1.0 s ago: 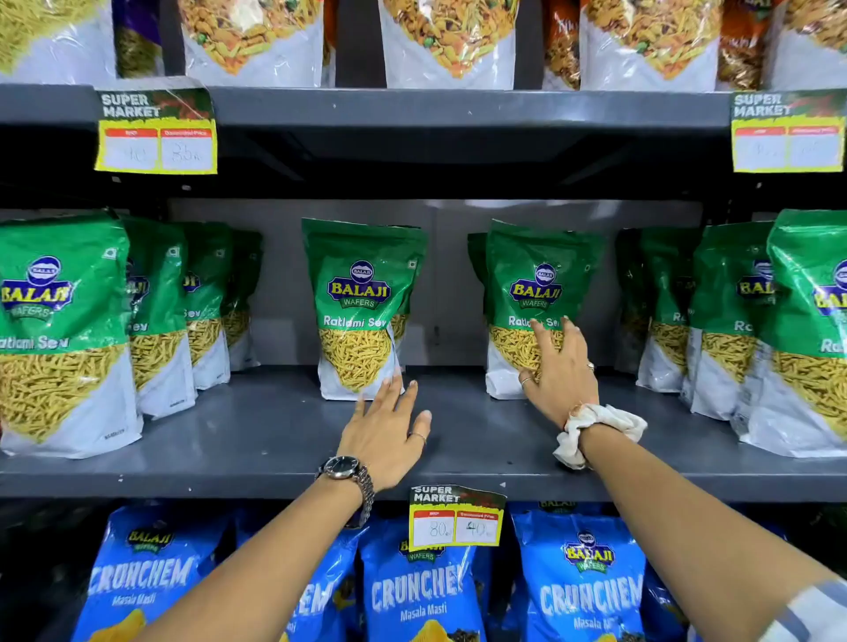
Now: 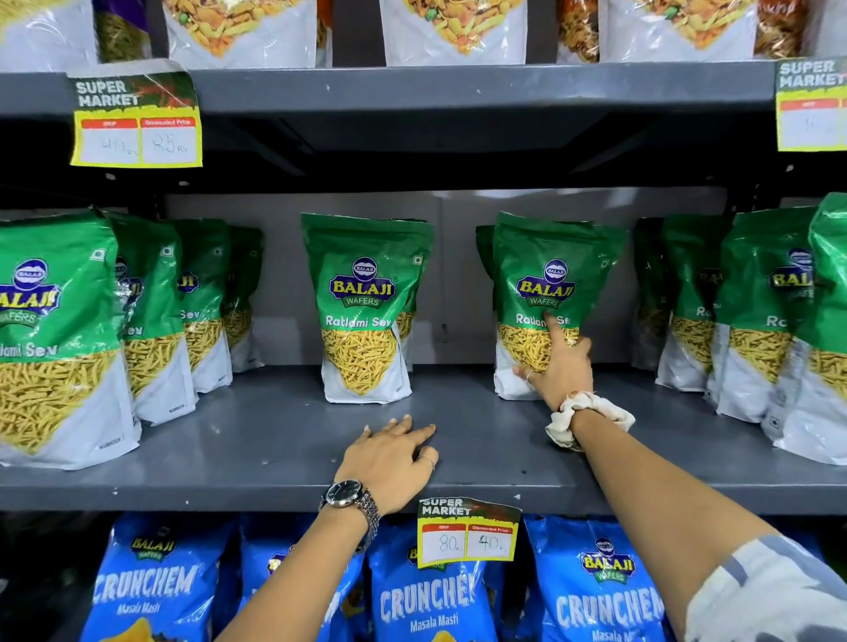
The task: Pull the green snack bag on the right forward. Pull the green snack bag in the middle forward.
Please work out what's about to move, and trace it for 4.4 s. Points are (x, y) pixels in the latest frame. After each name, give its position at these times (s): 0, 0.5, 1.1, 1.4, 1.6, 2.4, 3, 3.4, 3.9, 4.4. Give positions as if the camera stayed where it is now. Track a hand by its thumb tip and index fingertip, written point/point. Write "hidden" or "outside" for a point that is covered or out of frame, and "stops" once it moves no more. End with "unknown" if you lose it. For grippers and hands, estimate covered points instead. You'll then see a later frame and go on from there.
green Balaji Ratlami Sev snack bag: (545, 306) (573, 317) (608, 325) (614, 325) stops
green Balaji Ratlami Sev snack bag: (363, 306) (363, 306) (363, 306) (363, 306) (363, 306) (363, 306) (363, 306) (365, 305) (359, 310) (329, 328)
left hand: (428, 446)/(436, 419) (430, 446)/(435, 421) (428, 446)/(433, 422) (429, 445)/(434, 422) (428, 444)/(433, 421) (342, 431)/(338, 443) (244, 435)/(255, 421) (239, 441)/(260, 422) stops
right hand: (515, 370)/(546, 315) (539, 393)/(574, 326) (563, 416)/(609, 337) (571, 418)/(616, 337) (571, 418)/(617, 336) (512, 393)/(529, 342) (326, 367)/(364, 313) (321, 364)/(373, 311) (322, 384)/(358, 319) (283, 430)/(326, 342)

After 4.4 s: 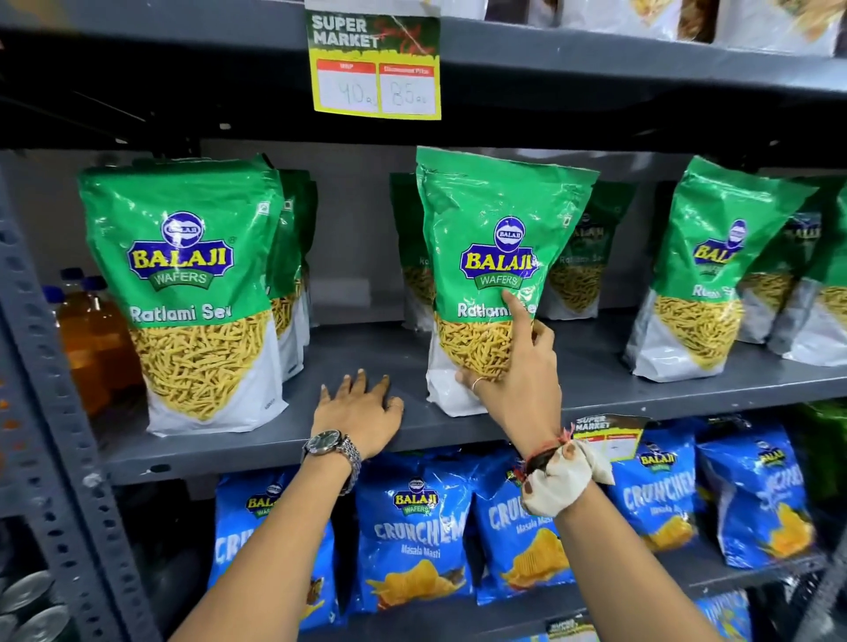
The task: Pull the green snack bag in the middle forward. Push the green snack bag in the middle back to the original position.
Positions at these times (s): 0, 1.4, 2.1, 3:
right hand: (462, 375)/(506, 292) (465, 435)/(476, 384) (440, 409)/(453, 368) (440, 383)/(528, 324)

